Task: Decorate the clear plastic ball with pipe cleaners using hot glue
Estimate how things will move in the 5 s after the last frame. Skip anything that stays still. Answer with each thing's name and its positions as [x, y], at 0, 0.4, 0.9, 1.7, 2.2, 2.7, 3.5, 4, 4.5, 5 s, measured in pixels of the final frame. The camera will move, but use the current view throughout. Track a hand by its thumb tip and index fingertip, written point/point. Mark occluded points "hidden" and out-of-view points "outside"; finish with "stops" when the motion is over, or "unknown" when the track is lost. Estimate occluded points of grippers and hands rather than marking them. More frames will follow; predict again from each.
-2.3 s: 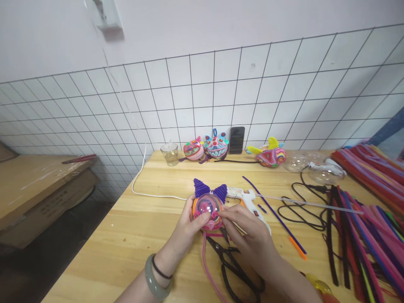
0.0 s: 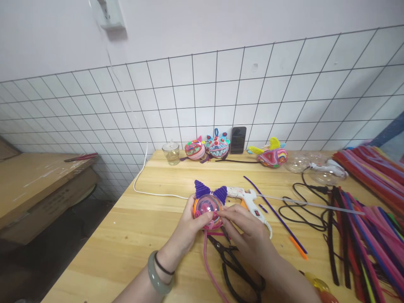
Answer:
clear plastic ball decorated with pipe cleaners and purple ears: [208, 210] [208, 210] [208, 210] [207, 211] [208, 211] [207, 210] [204, 207] [203, 206] stops
left hand: [214, 211]/[207, 197] [213, 212]/[207, 196] [213, 211]/[206, 198] [214, 210]/[207, 199] [214, 210]/[207, 198] [215, 210]/[205, 198] [216, 213]/[200, 194] [214, 213]/[195, 191] stops
right hand: [225, 219]/[214, 216] [224, 219]/[213, 217] [223, 218]/[214, 216] [222, 216]/[216, 216] [222, 216]/[216, 217] [223, 215]/[217, 216] [221, 214]/[218, 220] [219, 212]/[216, 222] stops

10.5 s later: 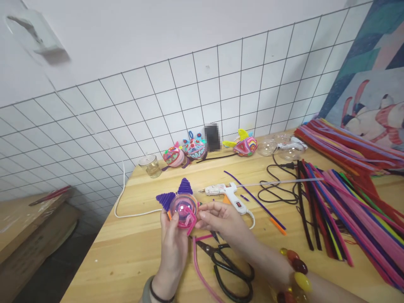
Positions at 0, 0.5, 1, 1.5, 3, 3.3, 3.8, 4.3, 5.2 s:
clear plastic ball decorated with pipe cleaners and purple ears: [184, 210] [185, 211] [197, 207] [204, 219] [199, 243] [193, 231] [187, 227] [186, 224] [182, 222]
left hand: [179, 209]/[174, 202] [180, 213]/[174, 203] [181, 214]/[187, 196] [166, 204]/[174, 195] [206, 263]/[190, 202] [201, 245]/[182, 197] [196, 237]/[179, 196] [194, 234]/[177, 196] [191, 227]/[175, 195]
right hand: [198, 213]/[198, 212] [195, 219]/[196, 197] [198, 218]/[199, 191] [213, 235]/[200, 202] [213, 265]/[189, 229] [207, 235]/[195, 222] [205, 230]/[194, 230] [204, 229]/[193, 230] [200, 230]/[193, 227]

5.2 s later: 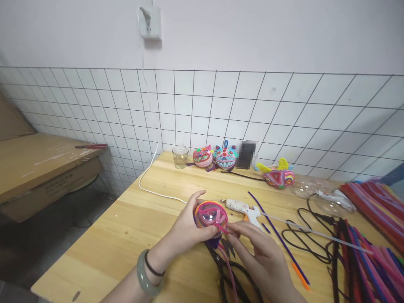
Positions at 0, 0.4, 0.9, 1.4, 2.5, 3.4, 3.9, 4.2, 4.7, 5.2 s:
clear plastic ball decorated with pipe cleaners and purple ears: [211, 219] [211, 217] [204, 209] [204, 209] [198, 199] [199, 202] stops
white hot glue gun: [248, 211] [248, 211] [249, 212] [253, 204] [249, 219] [246, 219] stops
left hand: [220, 228]/[206, 192] [214, 222]/[204, 190] [193, 208]/[198, 185] [196, 212]/[198, 186] [198, 201]/[190, 182] [203, 206]/[193, 184] stops
right hand: [230, 235]/[225, 228] [253, 217]/[243, 211] [250, 217]/[260, 228] [251, 213]/[255, 223] [242, 235]/[247, 258] [239, 237]/[248, 259] [238, 238]/[247, 259] [239, 238]/[245, 257] [238, 238]/[246, 258] [238, 238]/[244, 254]

